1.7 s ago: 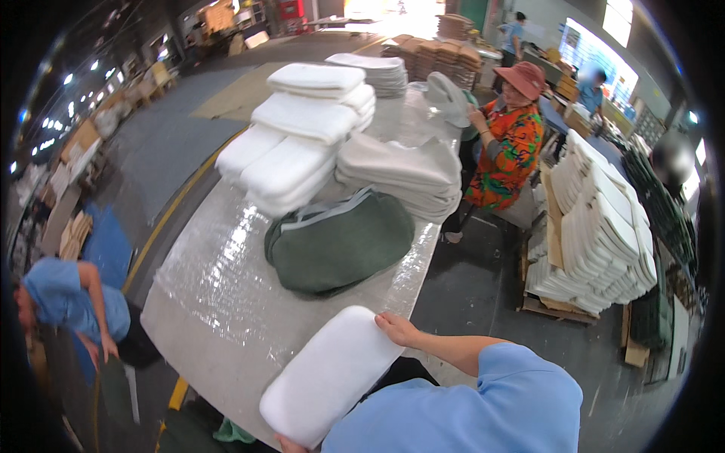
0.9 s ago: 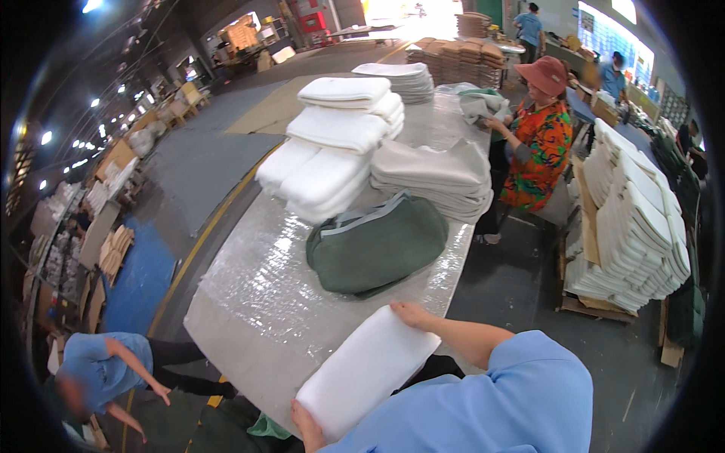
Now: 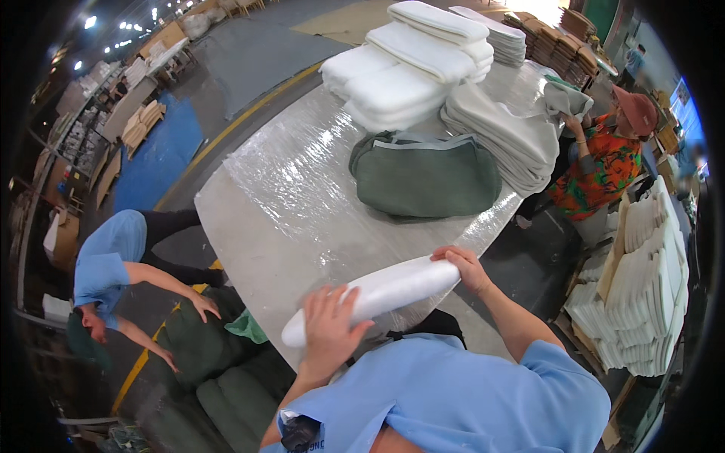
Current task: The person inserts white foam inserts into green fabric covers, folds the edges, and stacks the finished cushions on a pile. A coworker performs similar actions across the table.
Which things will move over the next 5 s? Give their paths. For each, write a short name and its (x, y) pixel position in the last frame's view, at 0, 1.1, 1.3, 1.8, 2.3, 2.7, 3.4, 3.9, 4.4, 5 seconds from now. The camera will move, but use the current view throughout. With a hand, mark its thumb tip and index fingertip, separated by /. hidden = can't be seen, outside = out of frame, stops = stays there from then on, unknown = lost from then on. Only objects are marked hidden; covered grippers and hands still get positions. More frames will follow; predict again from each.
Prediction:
white foam insert: (377, 294) (372, 306) (373, 306) (369, 304) (381, 300) (376, 300) (380, 284) (362, 285) (348, 286) (348, 286)
left hand: (364, 321)/(352, 291) (392, 332)/(389, 295) (395, 330)/(390, 294) (396, 327)/(387, 303) (393, 326)/(386, 307) (385, 328)/(380, 301) (370, 313)/(365, 289) (341, 282)/(338, 276) (307, 353)/(334, 328) (304, 430)/(319, 423)
right hand: (447, 247)/(434, 253) (378, 289)/(380, 278) (373, 276)/(376, 272) (284, 315)/(286, 308) (310, 308)/(309, 309) (316, 303)/(311, 302) (431, 213)/(435, 215) (483, 289)/(483, 301) (483, 319)/(485, 325) (468, 296)/(471, 298)

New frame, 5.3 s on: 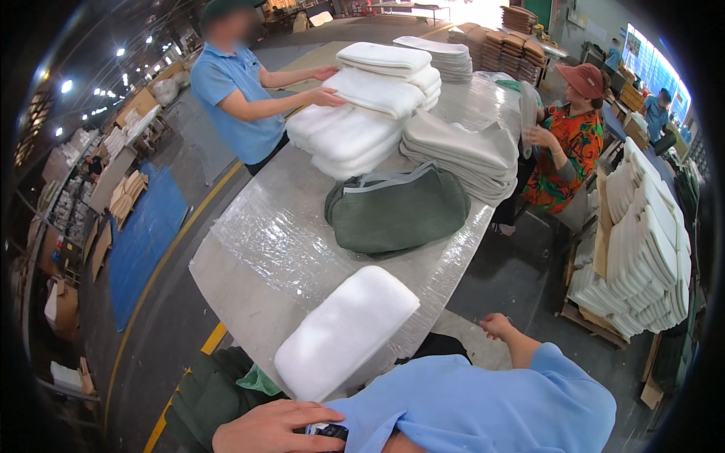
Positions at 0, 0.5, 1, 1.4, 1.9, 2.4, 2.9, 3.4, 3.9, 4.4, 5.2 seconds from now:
left hand: outside/(334, 443) (325, 449)/(344, 430) outside/(345, 437) outside/(335, 427) (385, 382)/(388, 381) (377, 391)/(380, 390) (381, 389)/(383, 391) (379, 392)/(381, 392) (380, 393)/(381, 393) (366, 390)/(366, 385) (366, 415)/(366, 401)
right hand: (477, 324)/(480, 326) (475, 322)/(477, 325) (478, 326)/(480, 328) (478, 341)/(478, 341) (442, 341)/(440, 341) (405, 376)/(402, 373) (398, 380)/(404, 378) (399, 381)/(402, 380) (402, 381)/(408, 376) (403, 365)/(404, 363) (620, 212)/(599, 207)

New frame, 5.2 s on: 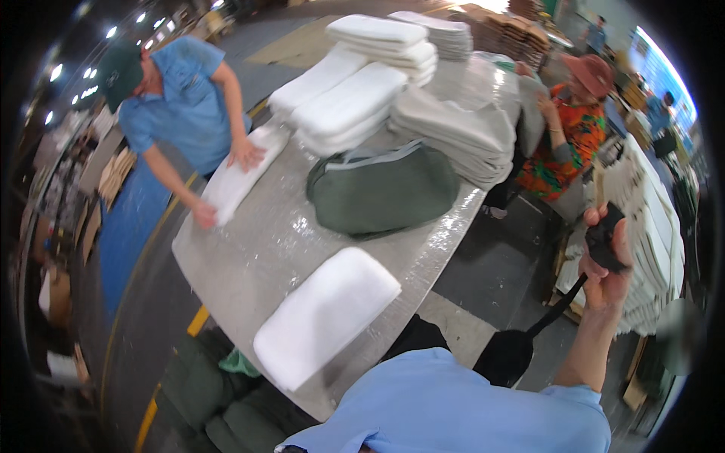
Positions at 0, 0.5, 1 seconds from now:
black pouch with strap: (506, 356) (339, 274) (302, 294)
left hand: (341, 407)/(341, 393) outside outside
right hand: (625, 219)/(603, 209) (383, 21)/(327, 51) (245, 315)/(234, 310)

